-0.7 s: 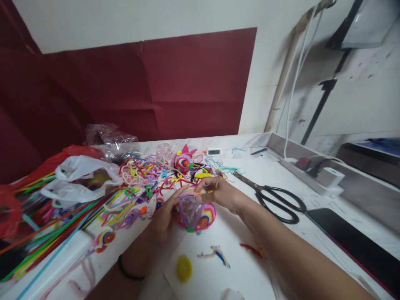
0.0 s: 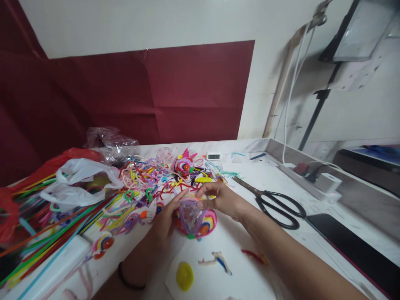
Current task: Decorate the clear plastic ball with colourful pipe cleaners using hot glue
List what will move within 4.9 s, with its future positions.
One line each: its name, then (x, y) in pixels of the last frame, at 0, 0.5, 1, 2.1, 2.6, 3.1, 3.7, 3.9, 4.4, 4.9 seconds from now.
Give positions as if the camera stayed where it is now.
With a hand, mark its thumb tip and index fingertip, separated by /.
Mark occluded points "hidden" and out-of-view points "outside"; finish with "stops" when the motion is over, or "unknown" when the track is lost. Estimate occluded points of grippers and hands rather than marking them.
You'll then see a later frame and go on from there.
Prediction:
plastic ball decorated with colourful pipe cleaners: (197, 217) (198, 218) (200, 220) (197, 214) (196, 213) (194, 213) (193, 210) (194, 212) (206, 218) (210, 220)
left hand: (184, 202)/(188, 189) (185, 200)/(185, 188) (200, 219)/(198, 194) (193, 214)/(193, 195) (192, 213)/(193, 195) (196, 215)/(192, 194) (193, 209)/(188, 192) (195, 210)/(188, 193) (207, 214)/(198, 195) (214, 217)/(204, 200)
right hand: (192, 209)/(198, 201) (192, 208)/(198, 200) (190, 208)/(197, 198) (206, 220)/(203, 203) (205, 219)/(203, 204) (203, 219)/(203, 203) (198, 232)/(198, 195) (201, 233)/(200, 199) (215, 240)/(214, 202) (216, 242)/(217, 206)

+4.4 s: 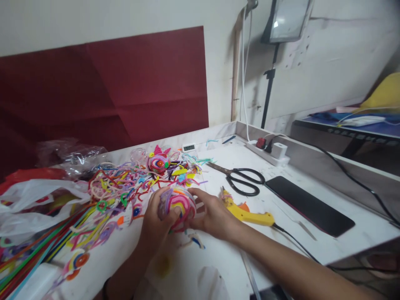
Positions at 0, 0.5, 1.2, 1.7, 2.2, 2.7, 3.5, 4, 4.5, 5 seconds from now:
plastic ball decorated with colourful pipe cleaners: (177, 208) (181, 210) (184, 212) (186, 209) (183, 212) (181, 219) stops
left hand: (176, 205)/(168, 189) (182, 206)/(175, 192) (184, 210)/(176, 194) (189, 209)/(179, 190) (165, 193)/(168, 183) (173, 203)/(176, 192) (180, 217)/(174, 197) (180, 216)/(174, 194) (181, 219)/(176, 196) (182, 220)/(177, 197)
right hand: (185, 226)/(184, 192) (187, 228)/(187, 195) (190, 235)/(190, 197) (188, 233)/(190, 188) (189, 234)/(191, 189) (192, 237)/(188, 194) (191, 239)/(186, 196) (191, 237)/(186, 196) (199, 235)/(186, 197) (186, 217)/(178, 214)

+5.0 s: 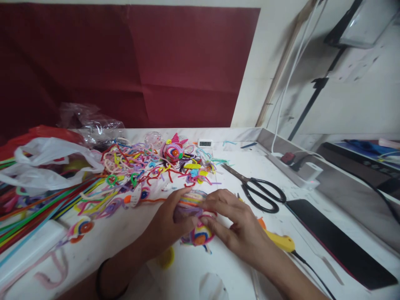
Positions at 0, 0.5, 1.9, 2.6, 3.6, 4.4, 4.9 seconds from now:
plastic ball decorated with colourful pipe cleaners: (194, 218) (195, 218) (199, 219) stops
left hand: (195, 217)/(191, 191) (196, 220)/(192, 189) (196, 223)/(204, 199) (197, 221)/(205, 205) (196, 220)/(204, 215) stops
right hand: (204, 217)/(196, 211) (205, 215)/(198, 211) (210, 214)/(206, 220) (212, 212)/(206, 219) (215, 213)/(210, 220) (216, 215)/(210, 220) (213, 213)/(211, 221)

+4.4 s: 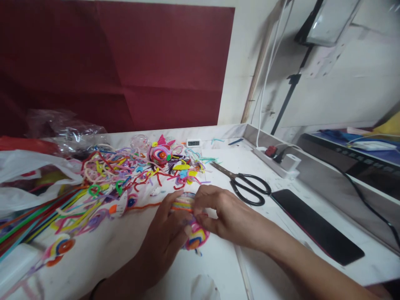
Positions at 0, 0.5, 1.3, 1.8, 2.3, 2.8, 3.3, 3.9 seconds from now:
yellow hot glue gun: (256, 229) (256, 229) (256, 229) (256, 229) (234, 219) (266, 227) (256, 227) (243, 228)
right hand: (203, 217)/(197, 223) (200, 215)/(198, 224) (220, 212)/(212, 220) (270, 258)/(254, 245) (256, 221)/(238, 210) (266, 243)/(252, 226) unknown

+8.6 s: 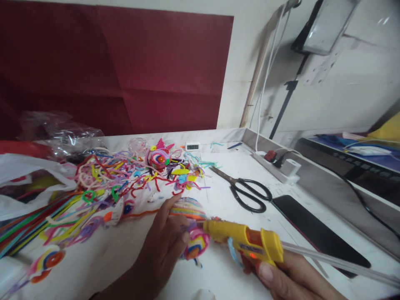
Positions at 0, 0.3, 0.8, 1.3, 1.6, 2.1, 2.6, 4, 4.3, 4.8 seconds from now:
yellow hot glue gun: hidden hidden hidden (258, 235) (253, 212) (240, 212) (249, 205) stops
left hand: (180, 232)/(189, 228) (181, 232)/(188, 230) (181, 231)/(187, 227) (181, 231)/(188, 227) (182, 231)/(188, 226) (182, 232)/(188, 226) (182, 230)/(190, 225) (187, 223)/(191, 209) (190, 222)/(192, 197) (194, 222)/(197, 201)

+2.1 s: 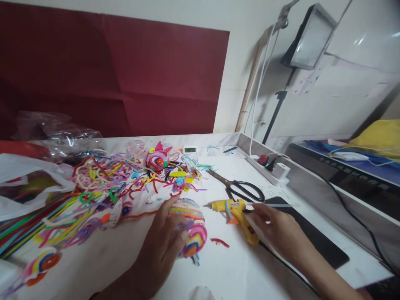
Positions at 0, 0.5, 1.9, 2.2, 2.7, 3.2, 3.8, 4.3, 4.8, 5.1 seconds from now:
plastic ball decorated with colourful pipe cleaners: (188, 227) (188, 228) (190, 229) (192, 229) (194, 229) (194, 228) (195, 222) stops
yellow hot glue gun: (235, 212) (243, 205) stops
left hand: (181, 231)/(187, 226) (181, 229)/(188, 224) (186, 222)/(189, 209) (189, 221)/(190, 198) (192, 221)/(196, 201) (191, 220)/(196, 200) (195, 212)/(198, 195) (196, 207)/(199, 190) (196, 204)/(199, 189) (198, 206)/(203, 193)
right hand: (244, 215)/(248, 214) (193, 219)/(193, 223) (201, 209)/(192, 211) (204, 209)/(194, 206) (202, 209)/(199, 210) (200, 209)/(199, 213) (204, 205)/(200, 207) (202, 202)/(199, 203) (199, 203)/(198, 202) (200, 204)/(200, 205)

